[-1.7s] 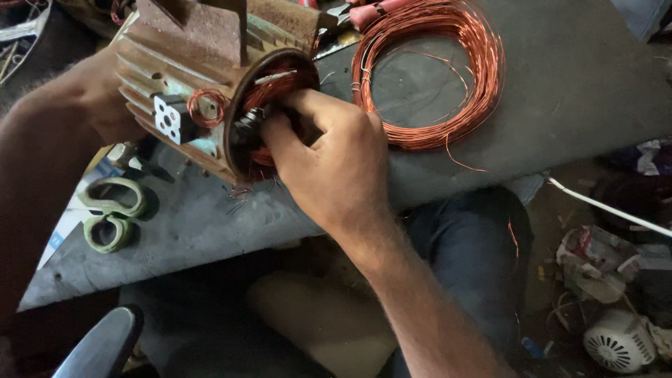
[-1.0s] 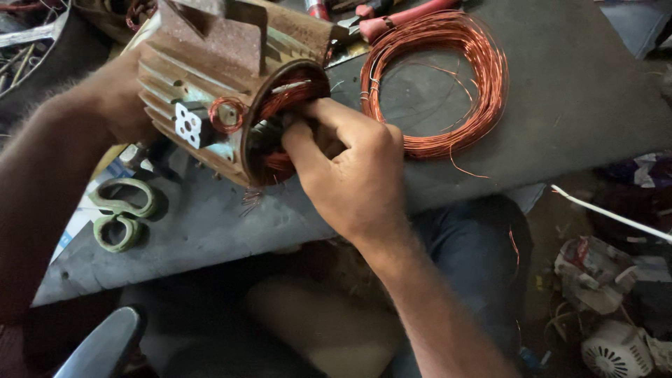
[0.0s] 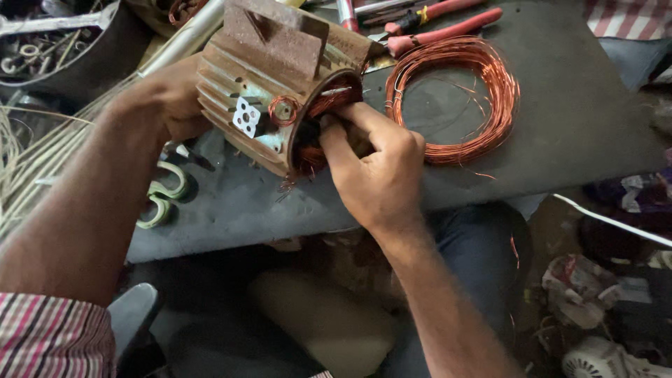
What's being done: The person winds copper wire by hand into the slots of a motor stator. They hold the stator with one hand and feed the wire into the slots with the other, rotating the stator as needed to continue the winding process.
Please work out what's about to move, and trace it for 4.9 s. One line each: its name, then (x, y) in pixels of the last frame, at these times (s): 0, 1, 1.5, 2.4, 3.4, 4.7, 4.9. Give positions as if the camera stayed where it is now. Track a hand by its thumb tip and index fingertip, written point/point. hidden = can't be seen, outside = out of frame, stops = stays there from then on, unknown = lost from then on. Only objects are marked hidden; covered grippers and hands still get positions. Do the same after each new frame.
rusty finned motor stator: (280, 84) (282, 94) (278, 91) (330, 108) (333, 101) (295, 92) (297, 91)
copper winding bundle: (311, 155) (316, 156) (308, 152) hidden hidden (320, 155) (335, 149)
left hand: (255, 78)/(272, 77) (249, 72)/(260, 88) (255, 74)/(271, 78) (279, 98)/(292, 97) (290, 80)/(302, 88) (265, 76)/(284, 69) (266, 75)/(283, 69)
right hand: (329, 121)/(326, 111) (337, 125)/(331, 116) (324, 122)/(324, 118) (352, 153)/(363, 148) (364, 162)/(372, 156) (340, 135)/(345, 115) (358, 135)/(347, 123)

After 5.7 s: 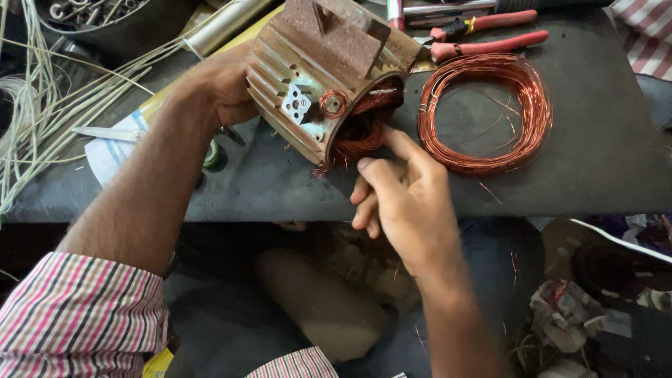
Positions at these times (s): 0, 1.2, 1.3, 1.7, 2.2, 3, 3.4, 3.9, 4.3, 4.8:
rusty finned motor stator: (329, 80) (319, 78) (321, 80) (326, 82) (330, 78) (333, 78) (334, 78) (338, 71) (340, 79) (344, 80)
copper winding bundle: (360, 143) (353, 149) (350, 148) (340, 154) (344, 156) (347, 154) (347, 152) (365, 143) (352, 152) (355, 151)
left hand: (302, 58)/(318, 58) (292, 74)/(315, 62) (291, 78)/(318, 65) (296, 79)/(318, 68) (298, 81)/(322, 61) (306, 80)/(322, 61) (303, 83)/(323, 63) (305, 81)/(321, 65) (303, 85)/(326, 59) (306, 87)/(329, 66)
right hand: (364, 164)/(364, 128) (357, 169)/(366, 115) (353, 167)/(360, 119) (358, 170)/(362, 158) (357, 174)/(364, 164) (364, 162)/(370, 155) (374, 168)/(378, 168) (393, 130)/(398, 117) (367, 125)/(382, 115) (370, 132)/(382, 120)

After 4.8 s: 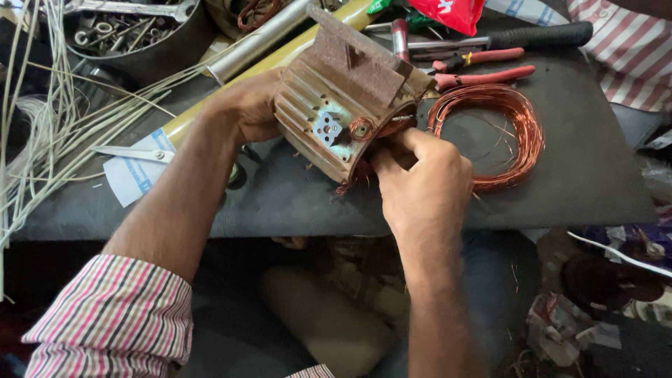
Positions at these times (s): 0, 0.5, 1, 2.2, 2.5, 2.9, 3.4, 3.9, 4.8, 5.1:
rusty finned motor stator: (350, 103) (346, 112) (343, 106) (329, 100) (334, 101) (334, 97) (316, 102) (315, 103) (316, 99) (299, 102)
copper winding bundle: (364, 168) (372, 168) (370, 167) (351, 166) (354, 167) (357, 163) (342, 168) (338, 170) (342, 166) (332, 167)
left hand: (315, 109)/(335, 91) (314, 103)/(332, 88) (310, 100)/(327, 87) (310, 96)/(328, 87) (308, 100)/(327, 90) (309, 109)/(327, 95) (289, 85)/(297, 90) (282, 86)/(281, 91) (285, 86)/(282, 84) (267, 86)/(266, 81)
right hand: (379, 151)/(389, 139) (395, 156)/(390, 146) (390, 146)/(381, 147) (373, 141)/(386, 126) (373, 146)/(385, 140) (380, 138)/(387, 131) (361, 160)/(361, 162) (359, 157)/(349, 153) (360, 144)/(351, 135) (345, 145)/(337, 135)

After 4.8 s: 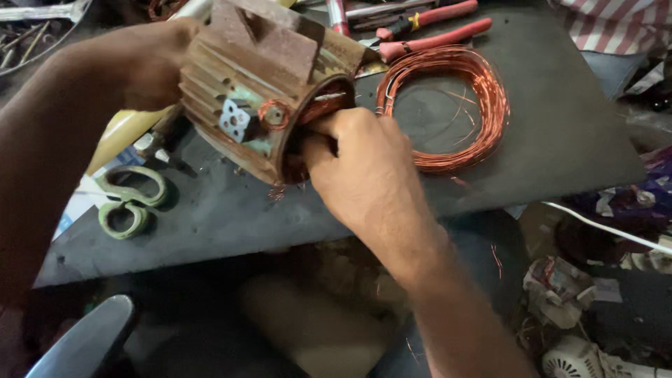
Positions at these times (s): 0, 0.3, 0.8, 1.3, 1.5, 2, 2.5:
rusty finned motor stator: (267, 92) (248, 99) (248, 101) (274, 92) (281, 93) (291, 101) (289, 102)
copper winding bundle: (294, 166) (284, 168) (280, 168) (300, 167) (304, 166) (312, 174) (312, 172)
left hand: (227, 82)/(226, 81) (206, 86)/(207, 80) (213, 90)/(219, 88) (234, 84)/(243, 86) (243, 82)/(249, 84) (255, 89)/(261, 97) (254, 89)/(261, 95)
right hand: (309, 138)/(299, 129) (293, 142)/(285, 131) (291, 145)/(286, 146) (315, 148)/(315, 141) (325, 156)/(340, 156) (318, 143)/(325, 143) (330, 149)/(331, 148)

